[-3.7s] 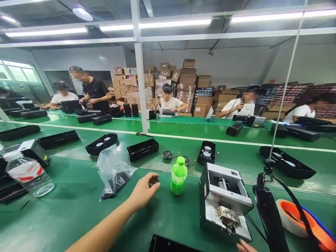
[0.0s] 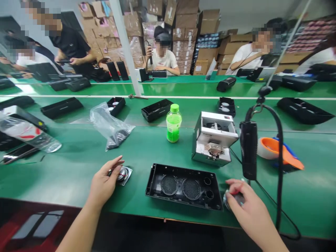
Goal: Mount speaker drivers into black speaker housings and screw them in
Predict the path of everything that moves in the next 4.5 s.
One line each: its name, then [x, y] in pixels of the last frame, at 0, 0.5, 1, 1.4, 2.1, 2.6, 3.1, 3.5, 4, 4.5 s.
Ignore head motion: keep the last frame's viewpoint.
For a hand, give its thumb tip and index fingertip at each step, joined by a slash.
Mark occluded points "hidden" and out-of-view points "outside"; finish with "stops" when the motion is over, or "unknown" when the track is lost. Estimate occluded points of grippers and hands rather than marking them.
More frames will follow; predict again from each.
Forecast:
round speaker driver with square metal frame: [123, 175] [121, 176] [149, 175] [173, 184] [174, 177] [172, 178] [172, 180] stops
round speaker driver with square metal frame: [233, 200] [220, 195] [206, 190] [194, 186] [190, 187] stops
left hand: [120, 165]/[122, 159] [121, 177]/[126, 168] [146, 182]/[149, 165] [166, 191]/[173, 183] [162, 184]/[173, 183] [170, 179]/[176, 178] [169, 183]/[175, 180] [168, 183]/[174, 181] [167, 188]/[174, 180] [169, 188]/[173, 181]

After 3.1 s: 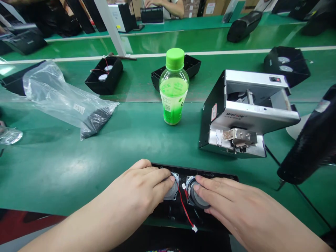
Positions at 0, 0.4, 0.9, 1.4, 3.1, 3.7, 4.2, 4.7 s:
black electric screwdriver: [310, 142] [310, 142] [310, 142] [310, 142] [310, 142] [310, 142] [310, 142] [319, 133]
right hand: [218, 205]/[192, 191] [220, 204]/[191, 190] [218, 201]/[189, 191] [224, 223]/[191, 191] [211, 204]/[192, 192] [211, 201]/[193, 191] [210, 203]/[194, 190] [288, 151]/[319, 125]

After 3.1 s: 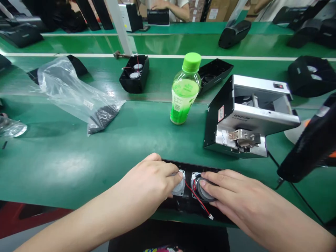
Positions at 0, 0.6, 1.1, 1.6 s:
round speaker driver with square metal frame: [203, 187] [204, 187] [204, 188] [210, 185]
black electric screwdriver: [310, 142] [310, 142] [310, 142] [318, 136]
right hand: [218, 198]/[199, 187] [218, 195]/[200, 187] [216, 199]/[201, 186] [290, 151]/[318, 129]

